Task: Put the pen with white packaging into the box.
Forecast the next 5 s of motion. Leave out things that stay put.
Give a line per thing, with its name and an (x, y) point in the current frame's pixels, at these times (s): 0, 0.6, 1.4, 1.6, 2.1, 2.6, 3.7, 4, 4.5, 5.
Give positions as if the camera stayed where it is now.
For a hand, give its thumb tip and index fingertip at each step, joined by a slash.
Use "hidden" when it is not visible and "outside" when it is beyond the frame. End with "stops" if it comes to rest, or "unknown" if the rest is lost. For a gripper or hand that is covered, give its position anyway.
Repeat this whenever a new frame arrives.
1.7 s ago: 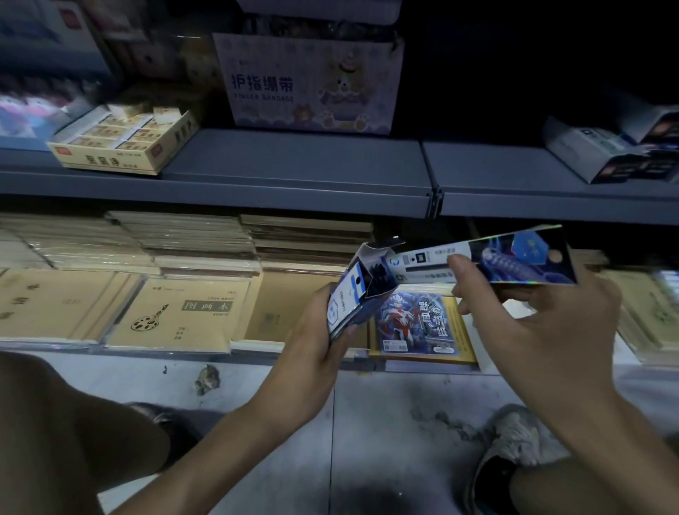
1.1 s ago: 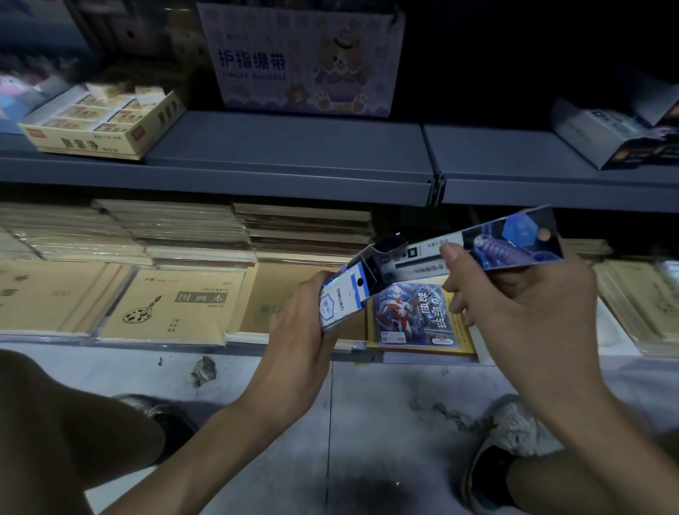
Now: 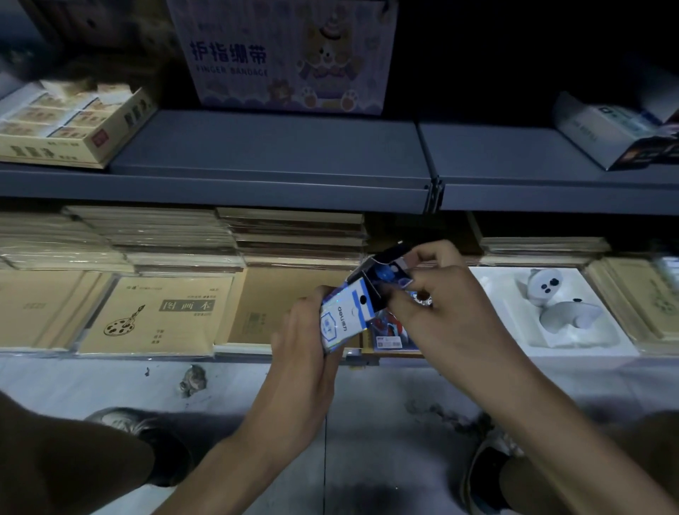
dark blue pen refill box: (363, 282) (374, 283) (386, 290) (384, 300) (369, 302) (359, 317) (364, 356) (350, 328) (346, 298) (353, 287)
white and blue pen packet: (389, 273) (390, 287) hidden hidden hidden hidden hidden hidden hidden hidden
white and blue pen packet: hidden hidden hidden hidden hidden (365, 321) (384, 344) (455, 272) (498, 260) (492, 265)
white and blue pen packet bunch: (344, 315) (350, 316) (359, 321) (362, 308) (353, 313) (350, 338) (358, 310) (326, 311) (320, 299) (336, 313)
left hand: (341, 338)/(335, 290) (348, 341)/(345, 292) (354, 346)/(353, 295) (363, 336)/(368, 297) (352, 343)/(346, 298) (350, 352)/(350, 297) (360, 359)/(326, 284) (345, 337)/(343, 299) (335, 328)/(327, 289) (338, 337)/(338, 288)
right hand: (383, 288)/(384, 310) (398, 299)/(382, 321) (399, 333)/(368, 334) (415, 320)/(390, 310) (426, 321)/(380, 292) (409, 318)/(396, 327) (374, 353)/(378, 342) (462, 281)/(464, 289) (509, 253)/(496, 329) (489, 260)/(485, 295)

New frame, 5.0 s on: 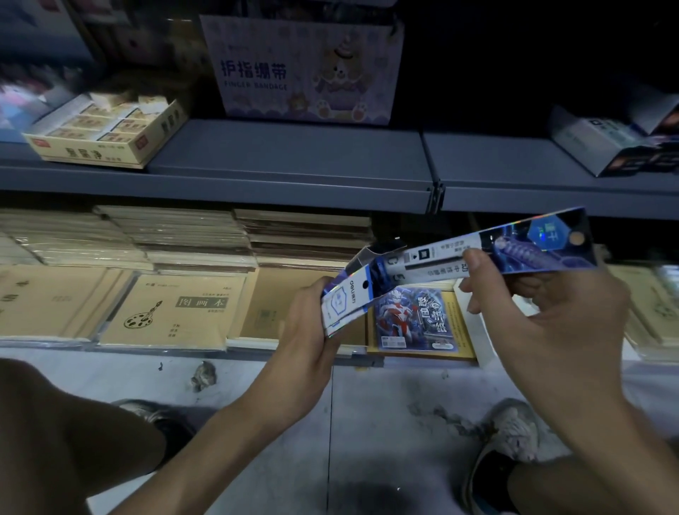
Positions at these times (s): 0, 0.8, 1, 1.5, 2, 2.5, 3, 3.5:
dark blue pen refill box: (361, 278) (369, 286) (371, 286) (369, 278) (367, 283) (374, 292) (377, 294) (362, 283)
white and blue pen packet: (483, 252) (429, 269) (419, 277) (414, 270) hidden hidden hidden hidden
white and blue pen packet bunch: (345, 302) (360, 316) (362, 320) (367, 309) (365, 314) (373, 322) (376, 328) (348, 293)
left hand: (345, 323)/(347, 278) (355, 339)/(353, 291) (354, 343)/(352, 294) (351, 334)/(349, 283) (344, 337)/(348, 287) (348, 344)/(356, 291) (352, 343)/(362, 290) (350, 320)/(344, 285)
right hand: (479, 246)/(477, 280) (418, 278)/(427, 285) (410, 282)/(413, 290) (410, 285)/(419, 278) (406, 292)/(385, 286) (409, 330)/(367, 310) (406, 333)/(368, 320) (477, 289)/(435, 271)

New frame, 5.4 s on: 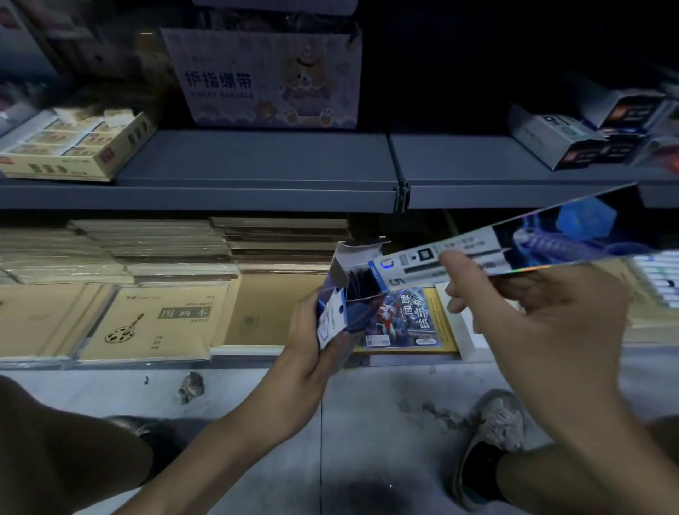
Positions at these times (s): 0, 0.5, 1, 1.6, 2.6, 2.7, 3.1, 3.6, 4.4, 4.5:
dark blue pen refill box: (355, 294) (361, 293) (360, 288) (361, 290) (357, 288) (361, 285) (359, 288) (378, 303) (352, 289) (359, 292)
white and blue pen packet: (504, 244) (455, 264) (410, 266) (408, 268) hidden hidden hidden hidden hidden hidden
white and blue pen packet bunch: (332, 317) (356, 332) (357, 327) (360, 331) (354, 329) (357, 328) (357, 329) (368, 344) (341, 329) (348, 332)
left hand: (346, 330)/(340, 287) (330, 340)/(346, 279) (335, 339)/(345, 281) (338, 343)/(347, 280) (332, 341)/(342, 282) (336, 336)/(345, 280) (333, 339)/(345, 280) (353, 346)/(365, 291) (350, 341)/(346, 298) (346, 348)/(346, 299)
right hand: (463, 280)/(460, 267) (406, 276)/(433, 325) (397, 274)/(426, 304) (397, 281)/(414, 314) (403, 308)/(384, 317) (408, 300)/(388, 286) (411, 306)/(383, 292) (399, 342)/(404, 346) (339, 327)/(372, 348) (346, 324)/(376, 346)

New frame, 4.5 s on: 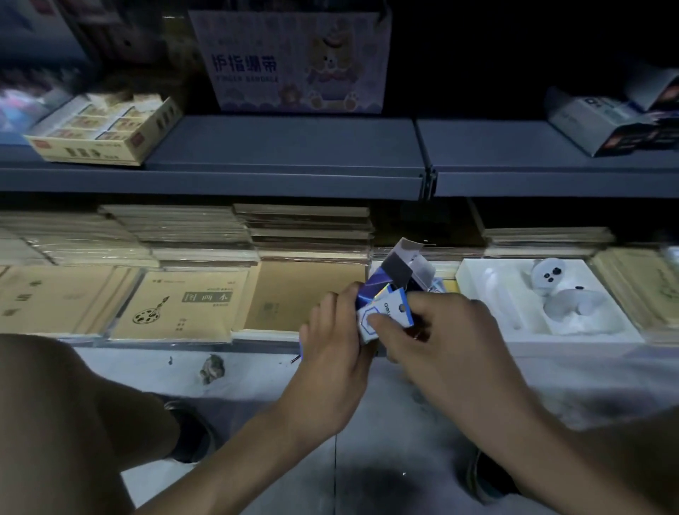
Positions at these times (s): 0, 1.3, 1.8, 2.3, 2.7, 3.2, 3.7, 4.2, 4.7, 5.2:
dark blue pen refill box: (382, 280) (379, 308) (370, 286) (381, 295) (370, 281) (374, 284) (374, 284) (381, 295) (363, 276) (372, 276)
white and blue pen packet: (384, 313) (534, 224) (531, 247) (483, 266) (437, 240) (412, 272) (408, 278) hidden hidden hidden
white and blue pen packet bunch: (369, 320) (364, 303) (356, 307) (382, 335) (374, 319) (377, 325) (378, 326) (386, 337) (365, 312) (376, 310)
left hand: (368, 336)/(368, 287) (376, 322)/(374, 278) (369, 316)/(358, 275) (371, 336)/(373, 286) (348, 330)/(366, 283) (343, 335)/(362, 281) (343, 334)/(359, 278) (352, 336)/(367, 287) (363, 323)/(357, 283) (378, 328)/(370, 294)
right hand: (370, 311)/(399, 335) (484, 202)/(525, 242) (467, 240)/(443, 262) (448, 256)/(496, 286) (449, 246)/(466, 262) (427, 279)/(417, 274) (425, 288)/(392, 275) (423, 270)/(389, 283) (454, 256)/(436, 262) (371, 313)/(385, 329)

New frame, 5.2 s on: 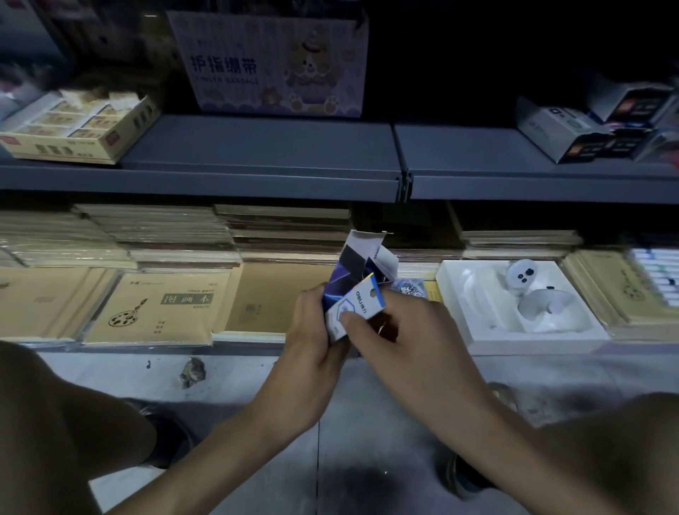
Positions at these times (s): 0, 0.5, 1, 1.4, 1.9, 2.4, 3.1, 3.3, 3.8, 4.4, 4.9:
dark blue pen refill box: (349, 276) (342, 302) (340, 304) (345, 299) (341, 304) (339, 302) (344, 301) (341, 296) (334, 299) (354, 300) (341, 301)
white and blue pen packet bunch: (352, 309) (363, 293) (492, 253) (504, 265) (443, 279) (396, 259) (386, 268) (384, 267) (355, 274) (360, 273) (365, 273)
left hand: (355, 327)/(348, 293) (356, 337)/(353, 300) (351, 338)/(347, 298) (354, 339)/(347, 296) (351, 332)/(341, 280) (353, 334)/(345, 289) (359, 331)/(345, 285) (354, 327)/(341, 277) (351, 326)/(338, 282) (360, 334)/(356, 295) (357, 330)/(350, 295)
right hand: (346, 312)/(361, 327) (350, 337)/(349, 265) (492, 237)/(507, 313) (459, 240)/(466, 299) (419, 265)/(441, 289) (391, 266)/(403, 269) (379, 283)/(385, 300) (377, 278)/(393, 295) (365, 307)/(355, 326) (382, 313)/(378, 324) (365, 283)/(371, 281)

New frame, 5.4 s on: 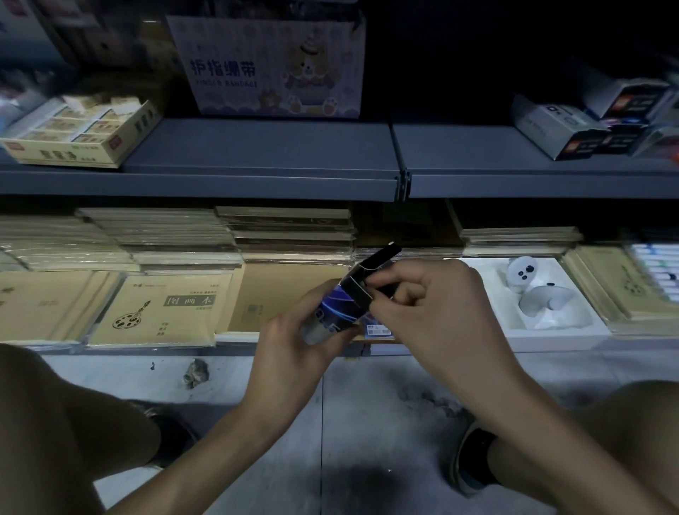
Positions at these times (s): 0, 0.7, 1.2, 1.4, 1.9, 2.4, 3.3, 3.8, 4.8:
dark blue pen refill box: (344, 303) (351, 304) (368, 309) (355, 300) (360, 303) (373, 313) (364, 309) (369, 309) (349, 300)
left hand: (361, 328)/(350, 289) (359, 332)/(352, 288) (381, 342)/(372, 298) (369, 330)/(360, 289) (372, 336)/(362, 291) (385, 347)/(376, 303) (376, 343)/(369, 302) (378, 346)/(372, 305) (367, 328)/(351, 278)
right hand: (368, 292)/(359, 290) (367, 296)/(388, 262) (398, 309)/(393, 297) (397, 272)/(406, 264) (378, 287)/(390, 277) (395, 295)/(392, 292) (400, 296)/(402, 290) (396, 300)/(405, 287) (391, 288)/(371, 282)

